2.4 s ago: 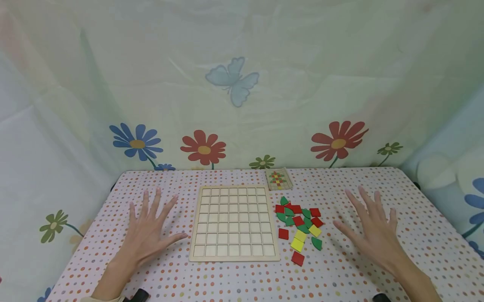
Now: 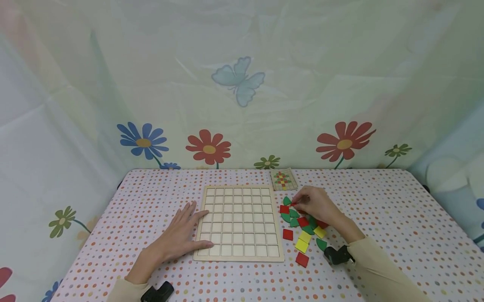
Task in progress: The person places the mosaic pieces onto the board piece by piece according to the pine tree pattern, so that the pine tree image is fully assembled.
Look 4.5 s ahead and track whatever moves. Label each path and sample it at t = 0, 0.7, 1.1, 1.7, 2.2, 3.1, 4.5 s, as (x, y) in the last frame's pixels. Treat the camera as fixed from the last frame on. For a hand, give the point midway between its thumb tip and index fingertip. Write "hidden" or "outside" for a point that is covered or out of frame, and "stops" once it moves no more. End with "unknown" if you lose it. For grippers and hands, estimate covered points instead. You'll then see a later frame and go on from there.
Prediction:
red triangle mosaic piece: (293, 204) (292, 201) (292, 202) (290, 202) (283, 193) (239, 190) (237, 192)
right hand: (304, 206) (303, 202) (304, 202) (302, 202) (293, 193) (249, 189) (246, 190)

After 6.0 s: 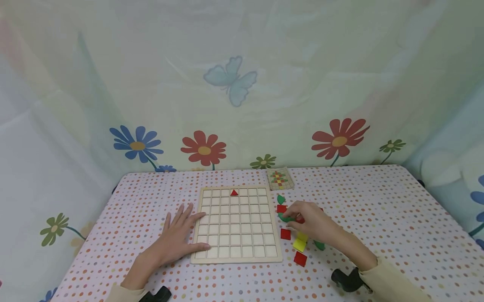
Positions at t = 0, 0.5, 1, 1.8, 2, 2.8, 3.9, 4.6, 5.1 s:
green quarter-circle mosaic piece: (284, 217) (283, 216) (282, 217) (282, 218) (281, 217) (253, 204) (225, 200) stops
right hand: (295, 224) (289, 220) (289, 221) (289, 221) (290, 220) (263, 204) (235, 197) stops

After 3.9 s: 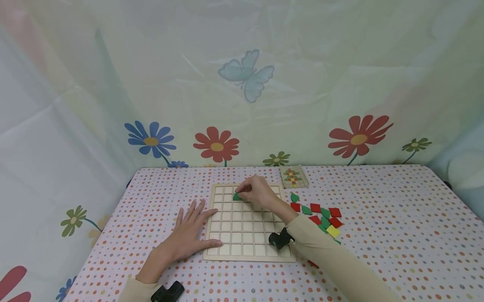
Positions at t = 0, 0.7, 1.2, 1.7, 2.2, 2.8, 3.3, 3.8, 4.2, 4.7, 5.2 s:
red square mosaic piece: (299, 234) (299, 234) (299, 234) (299, 234) (299, 234) (299, 234) (299, 233) (300, 232) (301, 231) (301, 232) (272, 207)
right hand: (248, 195) (248, 195) (247, 196) (250, 199) (298, 225) (312, 240) (305, 237) (306, 235) (306, 235) (306, 234) (280, 209)

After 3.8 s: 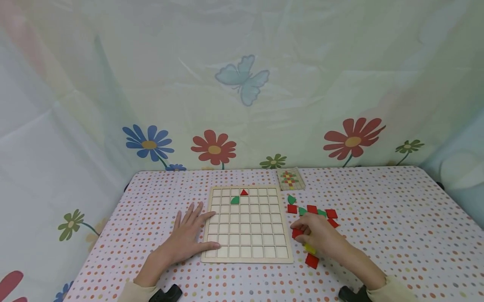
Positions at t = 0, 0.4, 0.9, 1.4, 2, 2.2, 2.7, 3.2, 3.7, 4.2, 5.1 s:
red square mosaic piece: (297, 233) (298, 233) (298, 233) (270, 208) (247, 197) stops
right hand: (303, 236) (304, 236) (303, 235) (277, 210) (256, 197) (254, 197) (253, 198) (253, 198) (252, 197) (253, 197) (288, 201)

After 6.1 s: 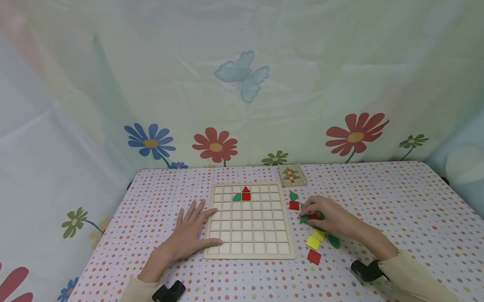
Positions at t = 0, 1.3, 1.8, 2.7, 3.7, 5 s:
green quarter-circle mosaic piece: (304, 219) (303, 209) (290, 202) (255, 195) stops
right hand: (312, 222) (311, 213) (297, 205) (266, 193) (263, 194) (309, 213)

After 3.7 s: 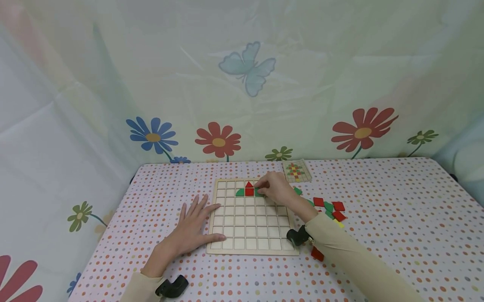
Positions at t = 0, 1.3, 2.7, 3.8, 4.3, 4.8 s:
green quarter-circle mosaic piece: (338, 238) (338, 238) (338, 238) (326, 226) (266, 208) (233, 203)
right hand: (266, 190) (314, 210) (347, 239) (333, 230) (278, 207) (244, 200)

